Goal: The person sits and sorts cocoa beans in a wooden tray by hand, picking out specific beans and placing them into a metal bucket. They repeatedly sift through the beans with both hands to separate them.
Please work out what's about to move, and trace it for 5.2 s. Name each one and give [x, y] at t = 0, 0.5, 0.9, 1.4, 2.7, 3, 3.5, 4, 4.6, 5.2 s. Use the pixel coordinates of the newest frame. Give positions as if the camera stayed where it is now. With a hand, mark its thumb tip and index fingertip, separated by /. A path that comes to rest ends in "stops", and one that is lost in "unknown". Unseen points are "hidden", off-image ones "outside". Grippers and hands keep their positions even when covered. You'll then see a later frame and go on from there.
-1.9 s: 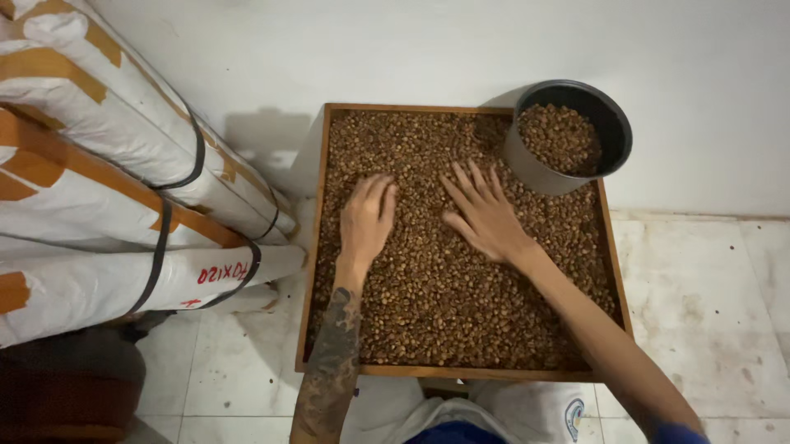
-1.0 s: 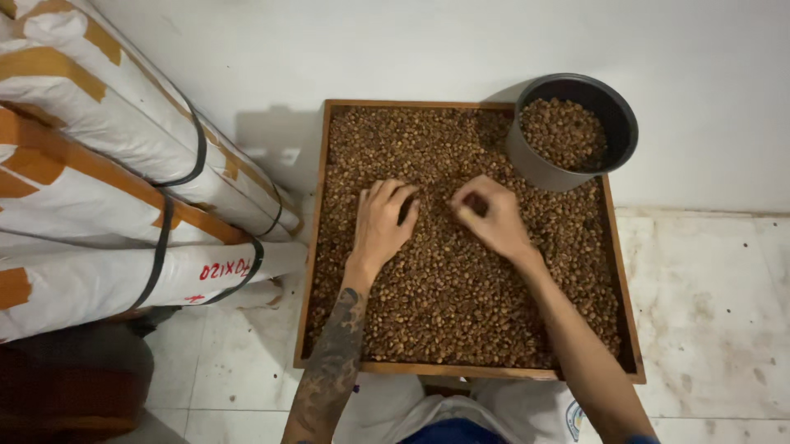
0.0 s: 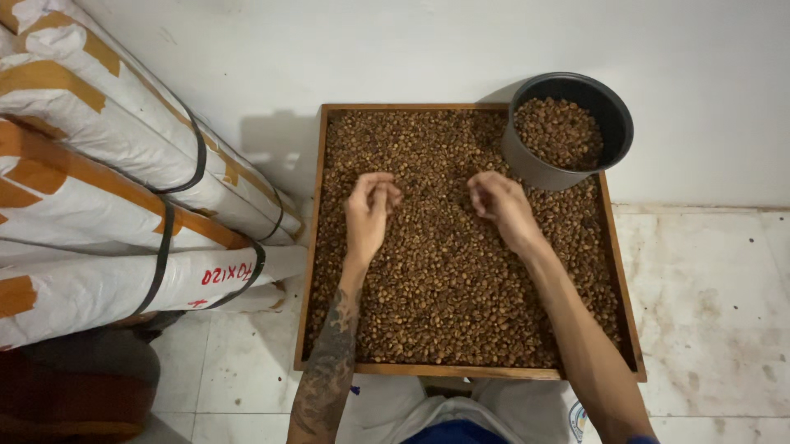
left hand: [382, 184]/[391, 181] [402, 197]/[397, 205] [393, 189]/[394, 206] [402, 191]/[406, 196] [392, 186]/[401, 201] [398, 198]/[395, 195] [372, 191]/[386, 201] [411, 202]/[408, 200] [406, 195]/[406, 204] [388, 195]/[404, 204]
right hand: [485, 177]/[469, 186] [487, 181]/[474, 184] [471, 196]/[474, 195] [459, 195]/[458, 190] [440, 192]/[440, 188] [439, 190]/[437, 189] [430, 201]/[428, 196] [483, 174]/[468, 182] [460, 184]/[450, 191] [437, 205]/[443, 211]

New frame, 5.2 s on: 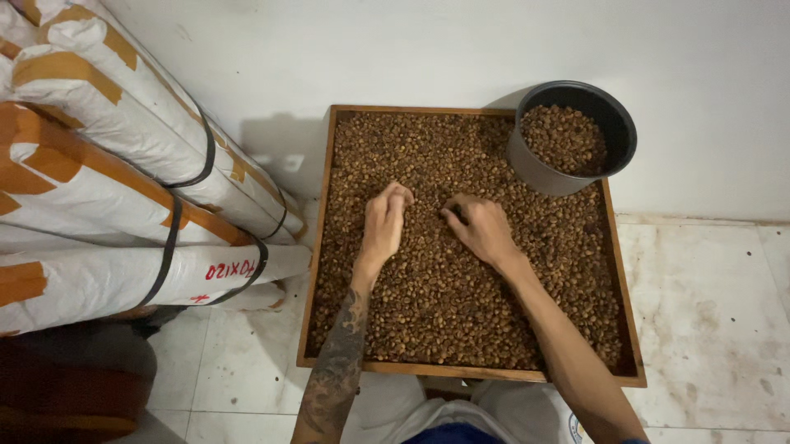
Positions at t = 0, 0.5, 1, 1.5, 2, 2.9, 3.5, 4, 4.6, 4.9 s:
left hand: [396, 196]/[411, 205] [470, 229]/[464, 221] [417, 188]/[413, 178] [398, 183]/[399, 174] [385, 183]/[389, 175] [495, 195]/[469, 149] [485, 303]/[488, 253] [480, 214]/[460, 173] [507, 302]/[506, 258] [404, 185]/[405, 174]
right hand: [444, 208]/[449, 214] [456, 191]/[440, 220] [592, 104]/[561, 116] [517, 270]/[523, 231] [387, 269]/[378, 230] [505, 279]/[504, 238] [511, 281]/[515, 241] [501, 285]/[507, 242] [535, 265]/[535, 245] [454, 233]/[455, 221]

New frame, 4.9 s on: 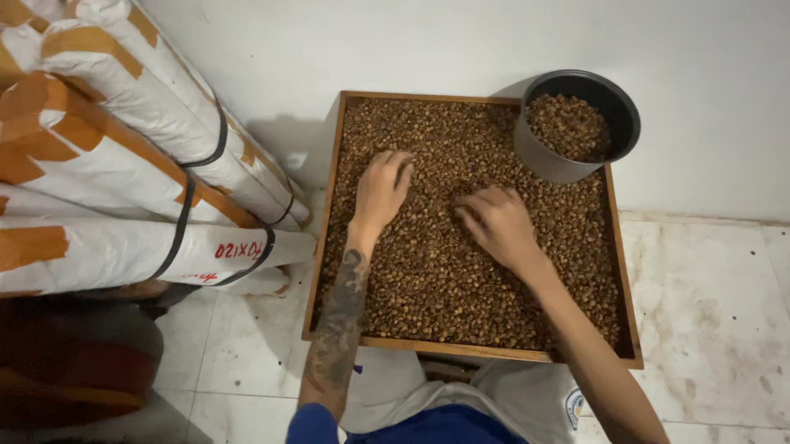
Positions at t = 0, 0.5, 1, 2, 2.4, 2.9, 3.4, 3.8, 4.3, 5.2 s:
left hand: [410, 166]/[412, 156] [410, 165]/[408, 161] [400, 166]/[412, 156] [402, 157]/[411, 177] [442, 201]/[433, 194] [414, 166]/[414, 183] [448, 201]/[446, 193] [413, 173]/[424, 187] [423, 178]/[420, 183] [391, 165]/[402, 183]
right hand: [457, 212]/[459, 202] [493, 180]/[482, 178] [454, 203]/[453, 202] [453, 194]/[451, 183] [499, 168]/[482, 172] [465, 192]/[463, 189] [462, 193]/[464, 194] [485, 180]/[478, 197] [449, 198]/[445, 190] [448, 199]/[448, 197]

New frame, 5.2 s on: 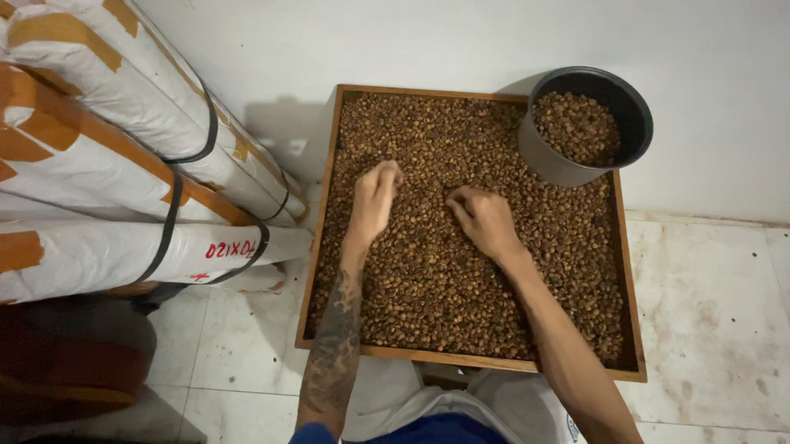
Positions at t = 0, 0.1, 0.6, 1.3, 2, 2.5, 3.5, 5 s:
left hand: [389, 167]/[401, 186] [398, 170]/[397, 190] [399, 183]/[397, 183] [415, 189]/[411, 184] [420, 182]/[415, 179] [379, 165]/[400, 180] [432, 171]/[437, 173] [555, 346]/[576, 304]
right hand: [449, 202]/[449, 200] [454, 198]/[452, 196] [434, 209]/[431, 206] [438, 205]/[438, 202] [478, 169]/[463, 181] [440, 200]/[440, 198] [539, 144]/[529, 185] [592, 181]/[583, 189]

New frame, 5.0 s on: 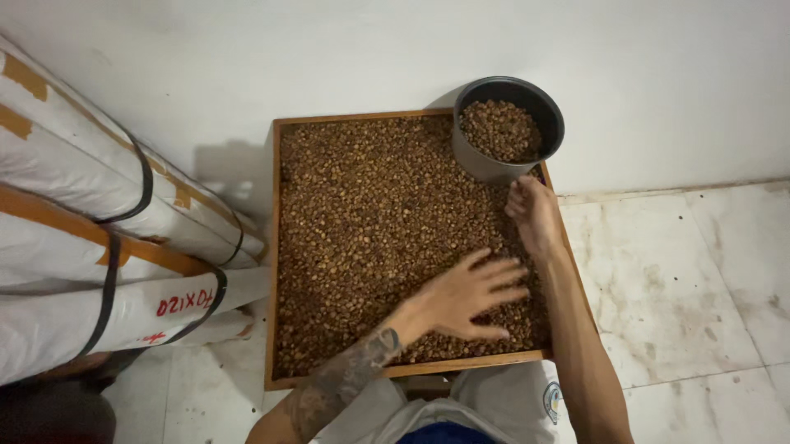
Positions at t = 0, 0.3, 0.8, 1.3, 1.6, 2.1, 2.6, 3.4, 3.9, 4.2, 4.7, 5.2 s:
left hand: [515, 336]/[528, 293] [493, 275]/[488, 240] [411, 207]/[398, 186] [426, 220]/[422, 215] [402, 206]/[402, 201] [410, 220]/[415, 206] [410, 213]/[406, 204] [415, 215]/[413, 205] [420, 206]/[416, 210] [377, 189]/[393, 209] [399, 203]/[393, 216] [385, 204]/[378, 212]
right hand: [522, 177]/[515, 186] [514, 179]/[515, 200] [455, 223]/[457, 217] [480, 209]/[469, 210] [455, 214]/[453, 210] [483, 201]/[471, 205] [440, 216]/[439, 213] [436, 232]/[435, 229] [431, 217]/[430, 210] [467, 202]/[453, 207] [438, 181]/[444, 179] [414, 218]/[412, 217]

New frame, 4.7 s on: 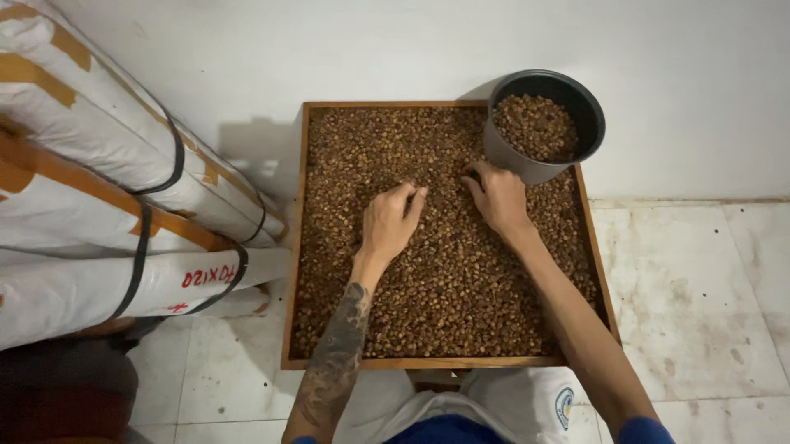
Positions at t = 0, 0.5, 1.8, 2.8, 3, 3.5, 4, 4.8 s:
left hand: [424, 195]/[417, 208] [410, 195]/[402, 202] [414, 213]/[410, 210] [435, 195]/[434, 197] [412, 178]/[415, 180] [405, 181]/[405, 178] [407, 183]/[404, 180] [407, 190]/[393, 175]
right hand: [465, 175]/[471, 174] [438, 211]/[436, 210] [440, 211]/[442, 205] [467, 169]/[474, 202] [552, 119]/[535, 160] [498, 124]/[515, 122] [511, 174]/[512, 165] [465, 280]/[464, 243]

